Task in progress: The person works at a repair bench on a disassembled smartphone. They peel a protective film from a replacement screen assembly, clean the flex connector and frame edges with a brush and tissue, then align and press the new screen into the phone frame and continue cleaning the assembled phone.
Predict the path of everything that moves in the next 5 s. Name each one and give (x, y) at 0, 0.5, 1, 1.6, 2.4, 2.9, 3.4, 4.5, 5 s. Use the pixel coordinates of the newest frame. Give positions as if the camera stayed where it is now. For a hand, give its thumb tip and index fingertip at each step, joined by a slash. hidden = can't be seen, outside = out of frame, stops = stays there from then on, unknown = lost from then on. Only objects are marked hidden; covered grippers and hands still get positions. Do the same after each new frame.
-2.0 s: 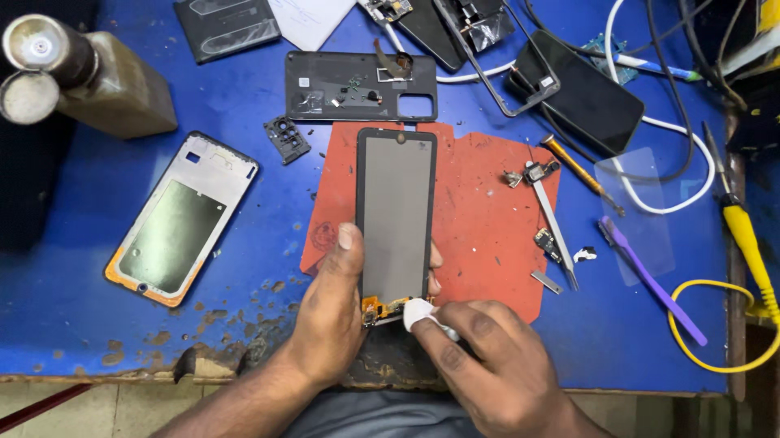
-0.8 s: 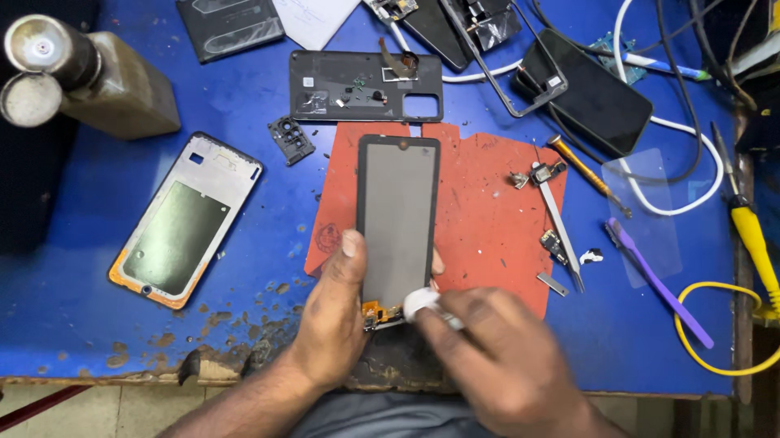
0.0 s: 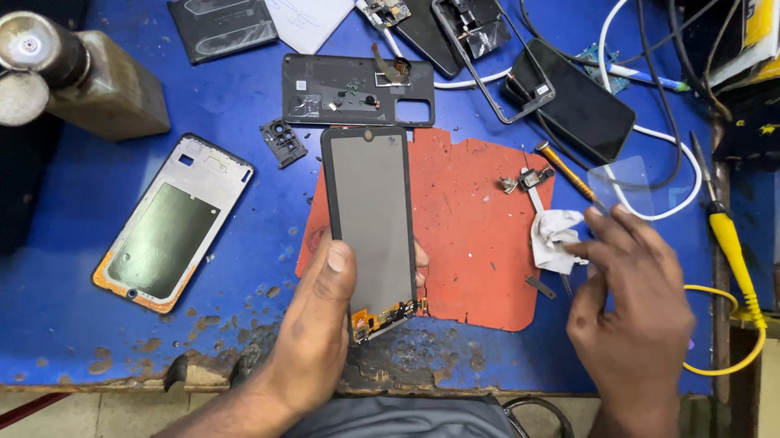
gray phone screen with orange flex connector: (372, 229) (373, 232) (373, 236) (373, 239) (379, 245) (428, 239) (548, 198) (595, 117) (595, 117)
silver phone frame with black panel and orange end: (174, 224) (174, 224) (174, 224) (174, 224) (174, 224) (174, 224) (174, 224) (423, 270) (421, 267)
left hand: (331, 244)/(399, 244) (336, 246)/(400, 242) (334, 250)/(408, 260) (327, 239)/(417, 270) (336, 249)/(404, 268) (411, 271)/(438, 245) (219, 272)/(147, 206) (384, 329)/(375, 236) (372, 328)/(349, 229)
right hand: (600, 266)/(585, 248) (489, 304)/(485, 288) (443, 312)/(453, 284) (437, 311)/(445, 287) (444, 306)/(443, 281) (486, 285)/(455, 278) (552, 242)/(558, 197) (554, 301)/(565, 285) (559, 296)/(571, 298)

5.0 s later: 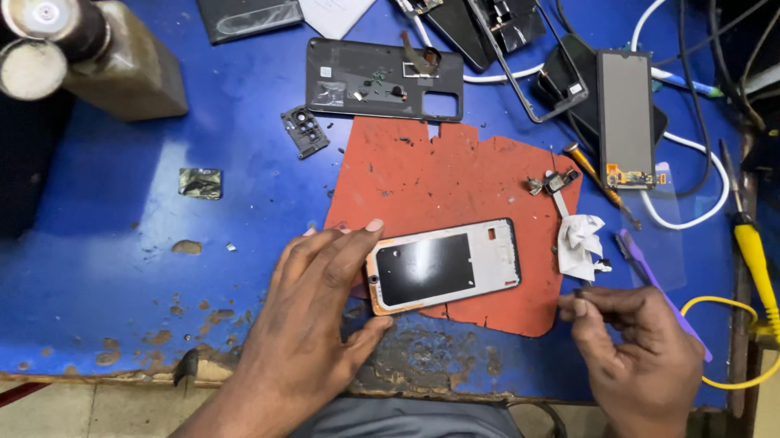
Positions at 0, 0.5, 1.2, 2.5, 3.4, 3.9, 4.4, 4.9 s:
silver phone frame with black panel and orange end: (444, 266) (451, 264) (448, 254) (448, 254) (447, 254) (448, 254) (447, 253) (422, 272)
small flat metal blade: (569, 301) (420, 284) (386, 287) (385, 290) (384, 290) (382, 294) (385, 303) (413, 243)
left hand: (388, 327)/(373, 224) (389, 307)/(377, 216) (382, 312)/(375, 211) (382, 314)/(376, 211) (379, 315)/(377, 212) (379, 314)/(378, 214) (378, 315)/(379, 212) (389, 322)/(389, 238)
right hand: (578, 301)/(590, 304) (448, 298)/(438, 279) (405, 297)/(406, 275) (400, 300)/(401, 280) (397, 304)/(401, 283) (397, 304)/(398, 285) (401, 314)/(396, 293) (440, 256)/(436, 238)

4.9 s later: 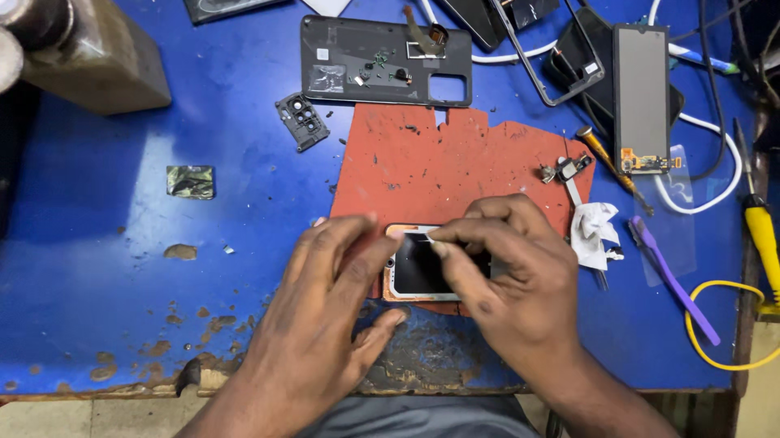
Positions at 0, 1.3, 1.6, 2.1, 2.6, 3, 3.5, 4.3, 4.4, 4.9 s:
silver phone frame with black panel and orange end: (433, 268) (510, 251) (519, 252) (463, 272) (390, 285) stops
small flat metal blade: (423, 238) (394, 249) (395, 250) (593, 218) (473, 209) (416, 193) (411, 197) (412, 211) stops
left hand: (397, 319)/(396, 234) (383, 312)/(398, 279) (379, 313)/(399, 275) (412, 326)/(409, 225) (420, 198)/(413, 165) (392, 184)/(404, 171) (396, 185)/(406, 174) (400, 191)/(407, 173) (398, 192)/(406, 171) (395, 186)/(402, 164)
right hand: (449, 250)/(444, 231) (403, 247)/(404, 231) (412, 251)/(410, 234) (597, 226)/(605, 226) (493, 223)/(490, 206) (426, 200)/(424, 182) (421, 206)/(423, 185) (420, 219)/(422, 200) stops

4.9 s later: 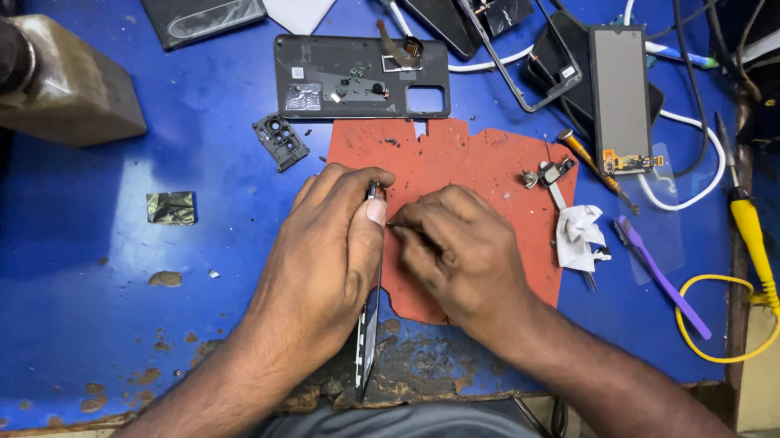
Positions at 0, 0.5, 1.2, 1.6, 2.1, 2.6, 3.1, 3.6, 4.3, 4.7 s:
silver phone frame with black panel and orange end: (372, 296) (371, 295) (372, 294) (371, 292) (374, 261) stops
small flat metal blade: (391, 225) (391, 223) (393, 217) (391, 228) (390, 231) (390, 238) (388, 253) (387, 265) (384, 278) (383, 280)
left hand: (375, 202)/(382, 177) (373, 203)/(382, 180) (375, 203)/(382, 179) (374, 200)/(382, 175) (379, 167)/(387, 150) (380, 169)/(386, 150) (381, 167)/(386, 149) stops
right hand: (402, 234)/(403, 215) (405, 235)/(404, 215) (404, 231)/(407, 211) (405, 241)/(406, 221) (403, 239)/(403, 220) (403, 247)/(406, 230) (401, 261)/(401, 245) (398, 272)/(400, 258) (396, 292)/(397, 276) (397, 298)/(397, 280)

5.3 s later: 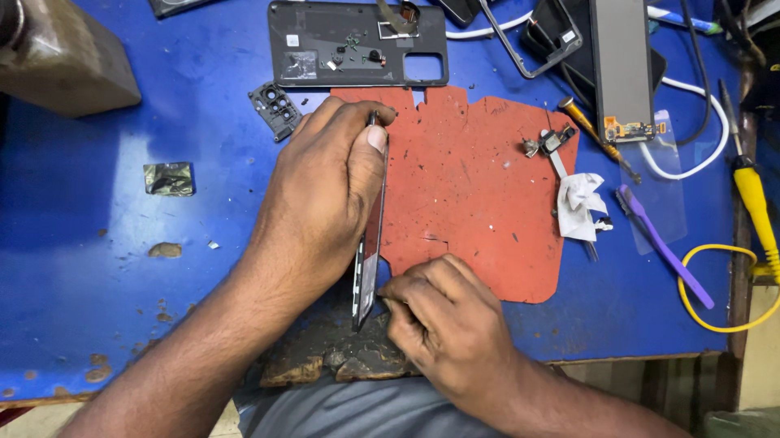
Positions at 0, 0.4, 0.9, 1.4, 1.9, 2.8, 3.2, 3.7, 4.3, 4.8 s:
silver phone frame with black panel and orange end: (372, 227) (372, 228) (372, 227) (372, 227) (370, 224) (422, 224) (432, 271) (430, 274) stops
small flat metal blade: (380, 296) (379, 299) (381, 300) (380, 309) (383, 347) (435, 213) (434, 213) (435, 219) (433, 256) (434, 262)
left hand: (377, 129)/(381, 115) (377, 128)/(381, 114) (380, 131)/(381, 115) (381, 131)/(383, 115) (375, 125)/(384, 99) (434, 308)/(403, 194) (448, 333)/(439, 247) (443, 339)/(432, 250) (442, 344)/(425, 255) (433, 340)/(424, 249)
right hand: (393, 304)/(393, 286) (393, 310)/(392, 292) (393, 315)/(390, 297) (391, 322)/(391, 305) (399, 344)/(388, 348) (453, 225)/(452, 204) (451, 228)/(451, 204) (449, 234)/(450, 213) (444, 262)/(445, 242) (442, 273)/(446, 252)

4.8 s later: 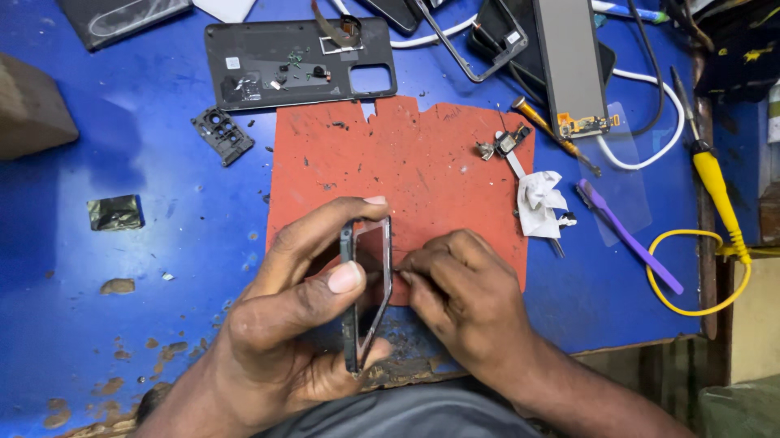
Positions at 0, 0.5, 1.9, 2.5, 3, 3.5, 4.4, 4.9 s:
silver phone frame with black panel and orange end: (368, 292) (366, 295) (380, 281) (384, 300) (382, 302) (386, 305) (384, 303) (384, 298)
small flat metal blade: (399, 271) (397, 269) (407, 228) (404, 234) (404, 244) (403, 256) (402, 260) (401, 284)
left hand: (389, 355)/(357, 271) (383, 347)/(363, 278) (381, 364)/(377, 320) (386, 408)/(369, 346) (379, 416)/(372, 348) (392, 414)/(378, 353) (377, 402)/(376, 350) (374, 397)/(377, 348)
right hand: (409, 281)/(409, 260) (409, 283)/(409, 262) (418, 236)/(414, 218) (416, 243)/(415, 231) (416, 253)/(416, 238) (417, 266)/(415, 248) (415, 270)/(414, 255) (413, 292)/(413, 276)

